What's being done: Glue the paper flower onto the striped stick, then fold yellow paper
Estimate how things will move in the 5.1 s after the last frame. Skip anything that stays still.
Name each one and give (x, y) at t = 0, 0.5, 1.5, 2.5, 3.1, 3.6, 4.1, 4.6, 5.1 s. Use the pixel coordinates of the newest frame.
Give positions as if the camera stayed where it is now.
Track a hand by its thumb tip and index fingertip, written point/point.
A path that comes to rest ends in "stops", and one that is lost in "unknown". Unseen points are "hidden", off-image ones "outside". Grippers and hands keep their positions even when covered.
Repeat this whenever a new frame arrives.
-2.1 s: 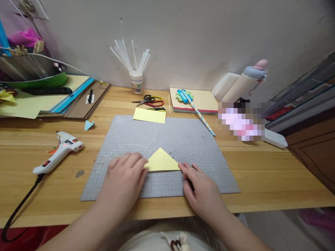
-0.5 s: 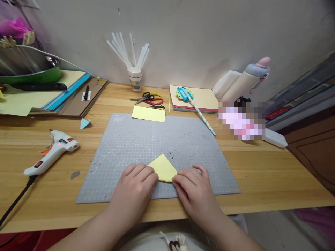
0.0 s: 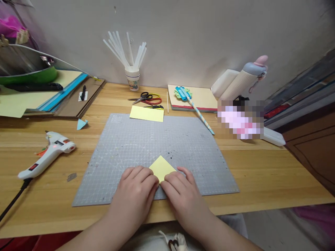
left hand: (155, 182)/(158, 187) (182, 169)/(191, 177) (143, 134)/(145, 128) (157, 181)/(158, 187) (157, 177)/(156, 185) (157, 177)/(156, 184) (157, 178)/(156, 184) (145, 182)/(144, 185) (143, 178)/(143, 185)
right hand: (169, 188)/(161, 190) (167, 189)/(159, 183) (171, 186)/(166, 193) (168, 180)/(166, 185) (180, 178)/(177, 184) (188, 179)/(183, 184) (182, 179)/(183, 179) (168, 180)/(164, 185) (168, 178)/(164, 184)

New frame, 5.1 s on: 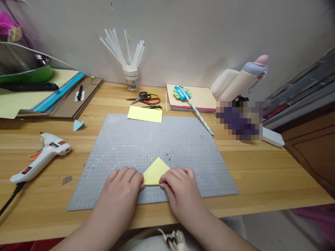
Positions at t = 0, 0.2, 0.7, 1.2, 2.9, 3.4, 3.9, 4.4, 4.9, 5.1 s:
left hand: (140, 182)/(141, 188) (148, 183)/(149, 189) (142, 182)/(140, 187) stops
right hand: (166, 181)/(162, 188) (165, 181)/(162, 187) (183, 179)/(182, 186) (216, 142)/(210, 140) unknown

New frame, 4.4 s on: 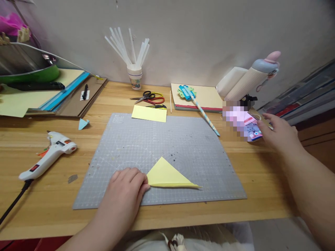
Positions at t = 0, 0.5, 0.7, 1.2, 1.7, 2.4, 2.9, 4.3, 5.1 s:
left hand: (147, 183)/(145, 188) (147, 183)/(145, 188) (146, 183)/(144, 188) (147, 183)/(145, 189) (148, 186)/(146, 190) (156, 181)/(155, 188) (149, 185)/(142, 188) (159, 185)/(160, 190) (153, 190)/(161, 183)
right hand: (257, 121)/(262, 115) (224, 121)/(226, 116) (223, 122)/(226, 117) (198, 160)/(195, 156) (185, 184)/(180, 187) (169, 182)/(169, 189) (185, 183)/(187, 187) (181, 179)/(187, 183) (174, 210)/(162, 193)

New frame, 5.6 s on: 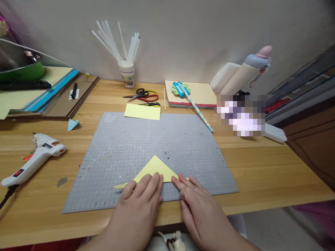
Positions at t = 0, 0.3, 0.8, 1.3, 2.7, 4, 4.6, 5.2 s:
left hand: (160, 194)/(165, 180) (155, 203)/(161, 190) (112, 207)/(132, 192) (146, 195)/(157, 183) (145, 196)/(156, 182) (143, 196)/(155, 182) (143, 196)/(156, 182) (150, 199)/(158, 190)
right hand: (189, 201)/(174, 182) (189, 202)/(173, 183) (190, 200)/(173, 181) (196, 165)/(189, 158) (259, 116)/(251, 111) (246, 120)/(242, 112) (234, 119)/(232, 113) (166, 210)/(153, 189)

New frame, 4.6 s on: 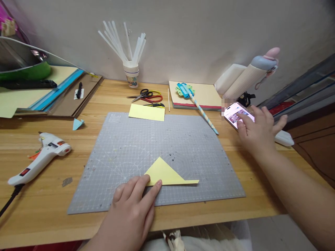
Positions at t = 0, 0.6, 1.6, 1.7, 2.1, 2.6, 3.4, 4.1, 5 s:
yellow folded paper triangle: (162, 173) (160, 172) (165, 174) (167, 172) (168, 162) (163, 167) (163, 173) (163, 172) (165, 176)
left hand: (148, 199)/(161, 184) (156, 202)/(162, 193) (152, 184)/(157, 184) (155, 182)/(160, 184) (174, 182)/(174, 175) (169, 208)/(181, 205) (156, 188)/(158, 192) (155, 187)/(159, 191) (155, 184)/(156, 190)
right hand: (239, 121)/(238, 116) (172, 214)/(159, 192) (197, 193)/(186, 182) (202, 195)/(194, 180) (187, 196)/(182, 186) (188, 178)/(184, 180) (170, 190)/(164, 193) (172, 190)/(164, 194) (183, 187)/(177, 191)

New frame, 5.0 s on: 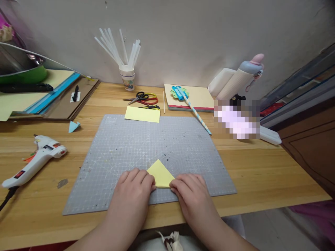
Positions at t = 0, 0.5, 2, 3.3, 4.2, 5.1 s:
left hand: (150, 183)/(151, 190) (149, 183)/(151, 190) (145, 184)/(144, 188) (138, 183)/(136, 186) (139, 182)/(136, 186) (148, 190)/(147, 195)
right hand: (177, 185)/(171, 190) (181, 184)/(177, 189) (155, 184)/(156, 190) (162, 184)/(159, 189) (184, 184)/(180, 191) (172, 187)/(170, 194)

